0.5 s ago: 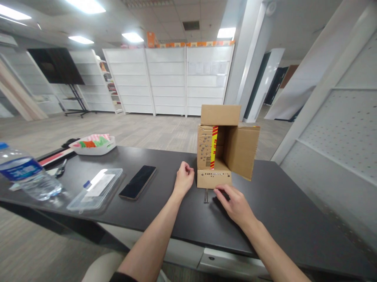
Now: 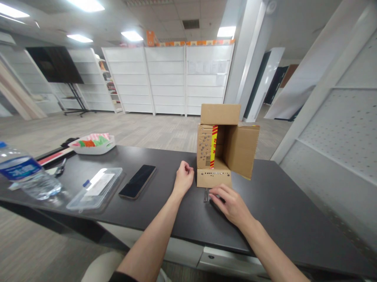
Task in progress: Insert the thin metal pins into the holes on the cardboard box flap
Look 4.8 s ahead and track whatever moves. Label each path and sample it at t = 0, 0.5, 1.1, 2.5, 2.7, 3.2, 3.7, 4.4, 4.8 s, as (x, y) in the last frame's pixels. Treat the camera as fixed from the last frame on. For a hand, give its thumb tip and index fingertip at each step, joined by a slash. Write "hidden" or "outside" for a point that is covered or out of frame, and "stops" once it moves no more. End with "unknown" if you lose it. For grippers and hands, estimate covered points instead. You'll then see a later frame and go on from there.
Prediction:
thin metal pin: (207, 195) (207, 195) (207, 196) (206, 197) (206, 197) (208, 191) (210, 180) (204, 174) (202, 174)
right hand: (213, 196)/(209, 195) (211, 201)/(208, 203) (209, 202)/(206, 202) (210, 201)/(205, 202) (210, 202)/(205, 202) (213, 196)/(208, 194) (214, 188)/(209, 185) (208, 181)/(202, 175) (207, 183)/(200, 177)

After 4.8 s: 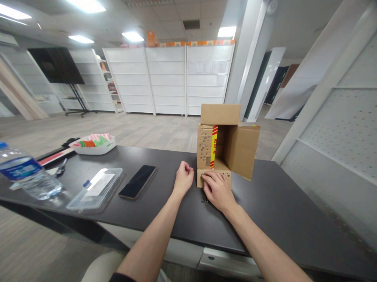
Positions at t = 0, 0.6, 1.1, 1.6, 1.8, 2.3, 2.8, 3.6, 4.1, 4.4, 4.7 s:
smartphone: (138, 181) (138, 181) (138, 181) (138, 181) (138, 181) (138, 181) (139, 178) (144, 175) (151, 187) (152, 187) (156, 189)
left hand: (191, 170)/(188, 170) (192, 170)/(188, 170) (192, 170)/(188, 170) (192, 169)/(188, 170) (191, 169)/(188, 170) (181, 164)/(177, 166) (147, 181)/(135, 180) (152, 176)/(142, 171) (163, 183)/(152, 178) (155, 178)/(154, 180) (158, 180)/(154, 183)
right hand: (207, 183)/(200, 177) (207, 183)/(200, 178) (207, 184)/(200, 179) (207, 184)/(201, 180) (207, 184)/(202, 178) (212, 180)/(208, 177) stops

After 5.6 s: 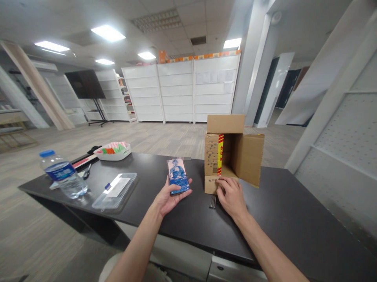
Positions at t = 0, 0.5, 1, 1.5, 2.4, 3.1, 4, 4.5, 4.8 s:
smartphone: (178, 176) (190, 180) (193, 183) (192, 184) (195, 184) stops
left hand: (181, 187)/(178, 171) (197, 196)/(188, 175) (198, 199)/(191, 177) (197, 192)/(190, 177) (199, 194)/(193, 179) stops
right hand: (220, 187)/(216, 184) (221, 187)/(216, 183) (220, 187)/(216, 183) (220, 187)/(216, 183) (210, 190)/(208, 175) (205, 186)/(205, 169) (206, 187)/(211, 168) (207, 187)/(209, 169) (207, 187)/(208, 170)

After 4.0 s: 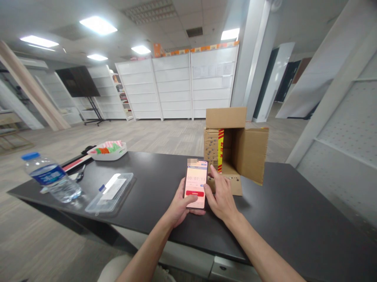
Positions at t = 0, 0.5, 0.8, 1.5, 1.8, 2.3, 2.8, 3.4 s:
left hand: (199, 196)/(193, 179) (200, 196)/(193, 179) (199, 196)/(193, 179) (199, 196)/(193, 179) (199, 196)/(193, 178) (199, 200)/(193, 179) (203, 210)/(198, 180) (203, 210)/(197, 180)

